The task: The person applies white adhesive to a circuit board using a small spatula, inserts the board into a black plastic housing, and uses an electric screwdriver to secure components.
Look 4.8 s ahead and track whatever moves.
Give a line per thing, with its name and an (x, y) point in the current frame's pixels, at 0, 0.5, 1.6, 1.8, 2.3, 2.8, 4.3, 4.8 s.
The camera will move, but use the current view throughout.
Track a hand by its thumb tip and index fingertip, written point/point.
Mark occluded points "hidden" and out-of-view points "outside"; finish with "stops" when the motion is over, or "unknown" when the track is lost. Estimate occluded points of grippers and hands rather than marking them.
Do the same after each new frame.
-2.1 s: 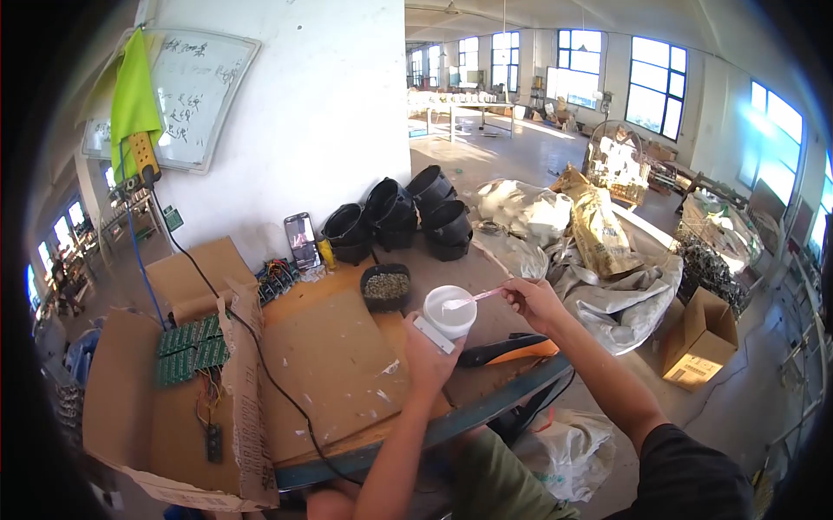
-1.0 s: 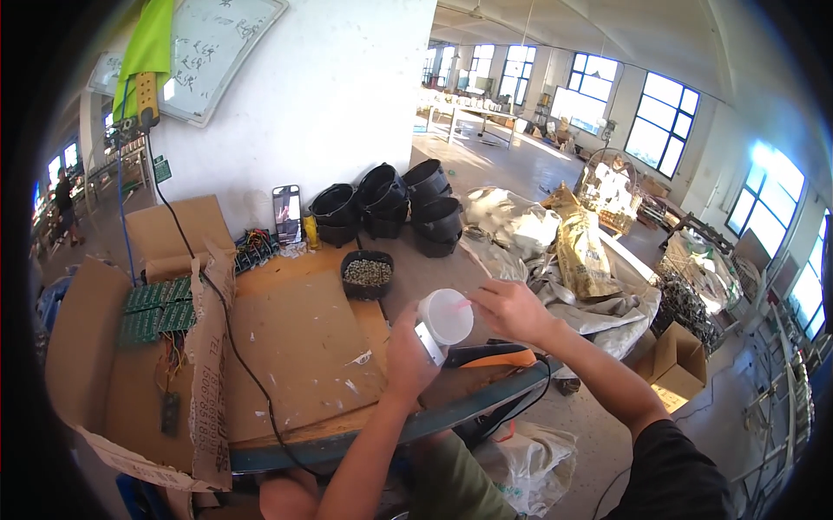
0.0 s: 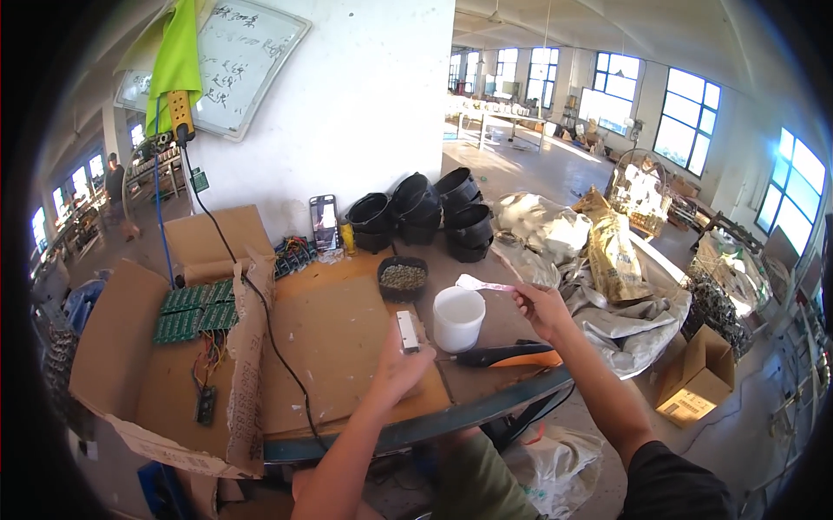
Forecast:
small pink spatula: (488, 286) (476, 293) (484, 299) (454, 326) (440, 345) (449, 334) (450, 353) (446, 339)
green circuit board with metal bar and wires: (407, 331) (405, 339) (408, 346) (406, 357) (404, 360) (418, 366) (412, 366) (409, 371)
left hand: (432, 348)/(415, 319) (430, 354)/(411, 338) (443, 368)/(414, 333) (441, 379)/(413, 343) (434, 379)/(409, 345) (447, 386)/(423, 345) (455, 396)/(430, 343) (356, 359)/(446, 358)
right hand: (519, 280)/(513, 290) (497, 298)/(491, 291) (514, 301)/(509, 302) (494, 324)/(485, 323) (481, 335)/(476, 334) (490, 327)/(484, 326) (500, 335)/(488, 336) (494, 333)/(481, 337)

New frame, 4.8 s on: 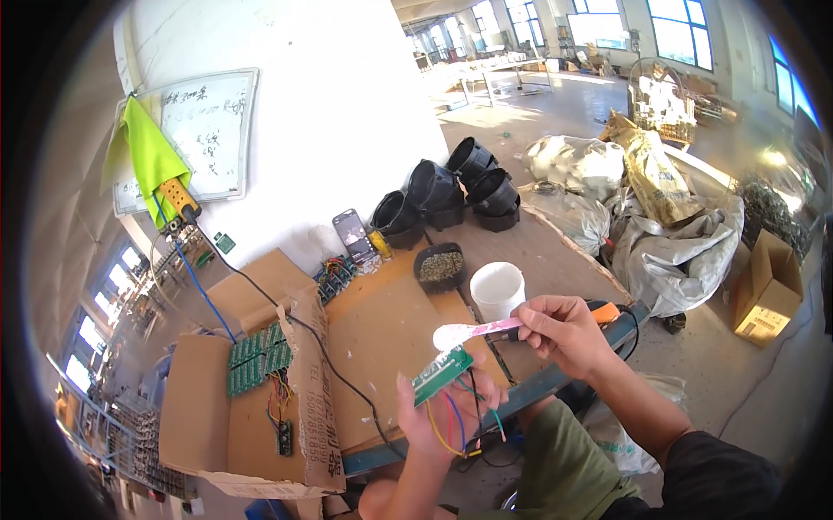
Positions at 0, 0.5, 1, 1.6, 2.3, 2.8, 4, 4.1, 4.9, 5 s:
small pink spatula: (479, 329) (476, 395) (467, 395) (469, 394) (467, 394) (468, 395) (476, 373) (475, 373) (453, 385) (450, 381)
green circuit board with metal bar and wires: (441, 374) (443, 439) (435, 443) (429, 443) (421, 446) (418, 447) (450, 426) (451, 425) (422, 447) (422, 447)
left hand: (386, 375)/(478, 352) (385, 443)/(481, 423) (381, 444)/(471, 427) (378, 443)/(466, 431) (379, 445)/(454, 433) (379, 447)/(445, 438) (485, 425)/(423, 397) (488, 423)/(424, 395) (478, 478)/(435, 413) (476, 480)/(433, 409)
right hand: (527, 312)/(515, 318) (513, 367)/(508, 367) (501, 370)/(498, 372) (506, 370)/(503, 370) (505, 366)/(502, 368) (505, 369)/(504, 371) (508, 339)/(499, 345) (507, 340)/(499, 348) (484, 357)/(478, 361) (484, 355)/(479, 358)

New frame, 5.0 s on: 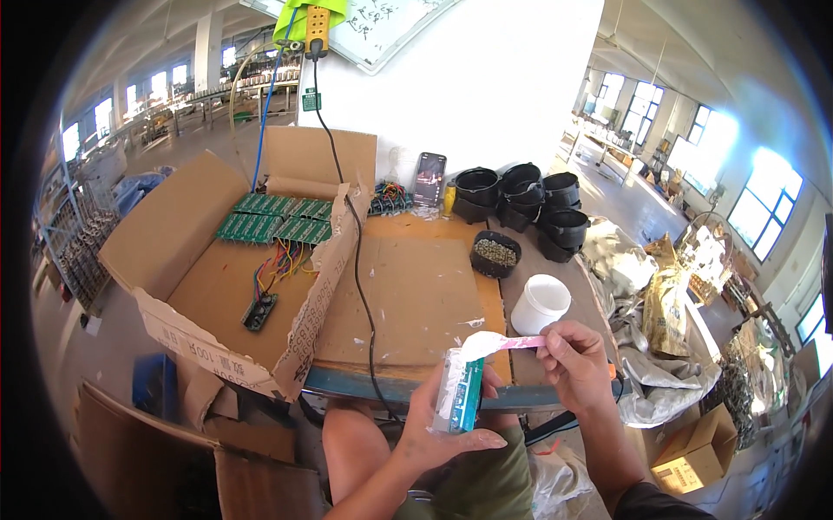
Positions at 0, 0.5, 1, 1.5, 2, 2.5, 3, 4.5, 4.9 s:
small pink spatula: (505, 343) (502, 341) (500, 338) (497, 357) (492, 380) (499, 342) (500, 314) (483, 381) (490, 367)
green circuit board with metal bar and wires: (459, 391) (459, 388) (453, 379) (453, 378) (448, 375) (460, 380) (460, 384) (444, 379) (446, 380)
left hand: (506, 443)/(487, 360) (511, 434)/(484, 360) (503, 404)/(466, 356) (499, 399)/(464, 356) (495, 395)/(458, 359) (499, 402)/(473, 356) (501, 412)/(474, 358) (483, 402)/(446, 351) (494, 413)/(453, 353)
right hand: (553, 335)/(543, 336) (552, 347)/(547, 343) (552, 344)/(547, 338) (545, 363)/(542, 357) (538, 376)/(535, 369) (541, 338)/(539, 333) (548, 319)/(545, 313) (527, 373)/(520, 366) (533, 369)/(524, 361)

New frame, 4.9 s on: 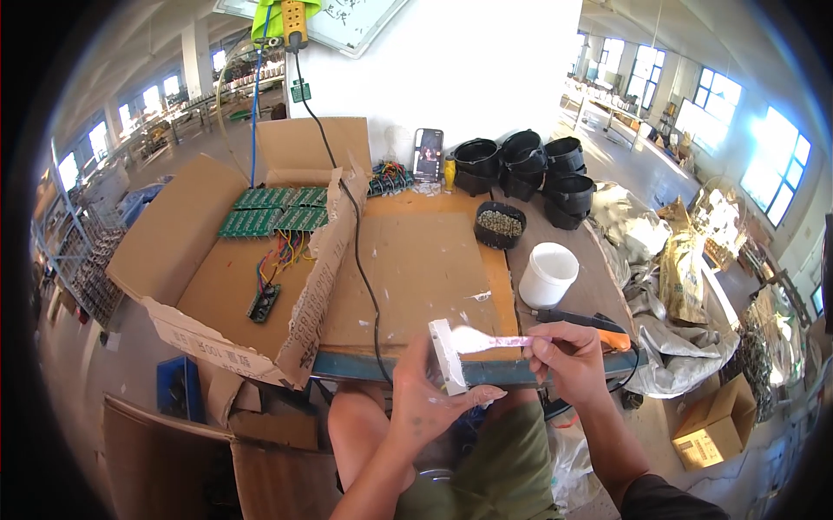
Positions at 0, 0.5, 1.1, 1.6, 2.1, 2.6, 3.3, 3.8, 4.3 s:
small pink spatula: (493, 342) (469, 359) (515, 330) (568, 246) (548, 270) (549, 258) (569, 252) (493, 359) (505, 358)
green circuit board with metal bar and wires: (448, 357) (437, 355) (438, 359) (441, 359) (450, 358) (457, 359) (454, 337) (447, 341) (457, 345)
left hand: (499, 390)/(455, 329) (485, 385)/(439, 327) (492, 393)/(446, 325) (489, 390)/(457, 335) (495, 388)/(466, 337) (499, 388)/(470, 341) (490, 372)/(459, 314) (477, 371)/(442, 308) (478, 373)/(448, 308)
right hand: (538, 342)/(528, 335) (508, 358)/(500, 352) (559, 327)/(549, 321) (597, 243)/(594, 243) (559, 262)/(553, 261) (575, 247)/(571, 246) (601, 260)/(595, 255) (542, 357)/(537, 350) (550, 347)/(543, 341)

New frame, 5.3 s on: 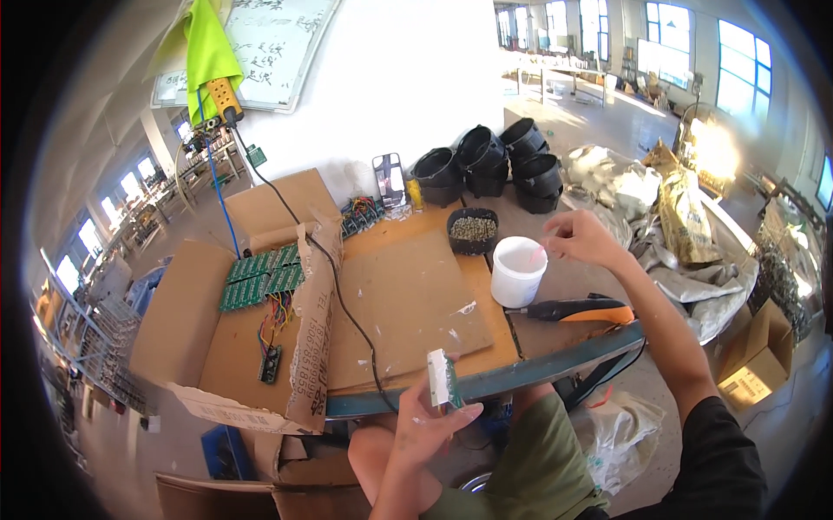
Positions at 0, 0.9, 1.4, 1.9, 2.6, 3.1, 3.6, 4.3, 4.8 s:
green circuit board with metal bar and wires: (444, 380) (386, 381) (388, 378) (394, 374) (400, 357) (392, 350) (371, 371) (402, 345) (375, 338)
left hand: (476, 409)/(453, 359) (420, 392)/(386, 366) (419, 390)/(386, 366) (422, 387)/(392, 364) (433, 364)/(395, 354) (424, 356)/(380, 344) (374, 372)/(366, 354) (427, 353)/(402, 341) (401, 339)/(393, 334)
right hand: (555, 239)/(557, 227) (599, 429)/(613, 426) (599, 469)/(597, 471) (601, 423)/(597, 424) (622, 420)/(620, 423) (610, 419)/(608, 423) (596, 420)/(594, 425) (591, 424)/(592, 428) (623, 391)/(622, 380)

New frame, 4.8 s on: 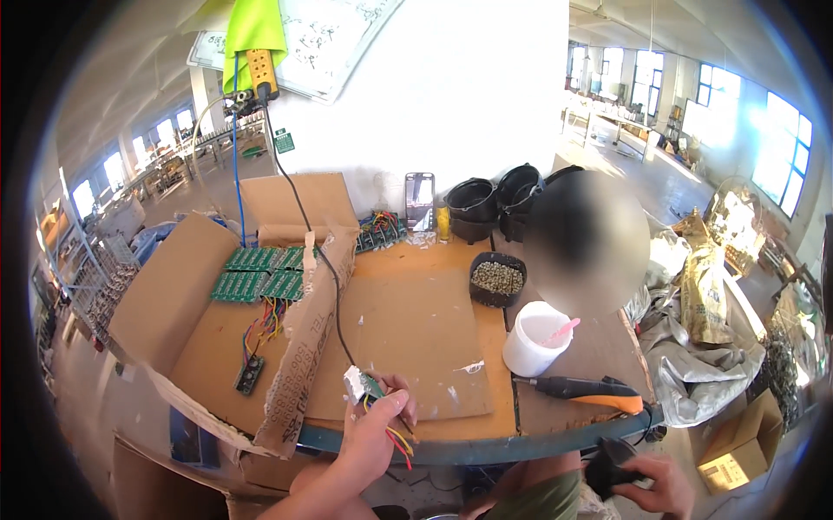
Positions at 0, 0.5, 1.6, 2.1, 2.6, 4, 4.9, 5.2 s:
green circuit board with metal bar and wires: (364, 387) (378, 426) outside (580, 459) (564, 440) (559, 399) (588, 386) (586, 388)
black plastic housing: (609, 469) (456, 434) (459, 433) (458, 437) (466, 427) (505, 401) stops
left hand: (392, 397)/(385, 386) (435, 462)/(388, 395) outside/(517, 496) (471, 484)/(422, 409) (466, 462)/(458, 389) (456, 417)/(432, 379) (484, 419)/(486, 395) (484, 431)/(495, 418)
right hand: (611, 484)/(613, 473) (491, 471)/(495, 451) (501, 474)/(505, 496) (621, 422)/(592, 429) (618, 405)/(592, 407) (603, 375)/(590, 374) (631, 365)/(622, 379) (630, 368)/(623, 385)

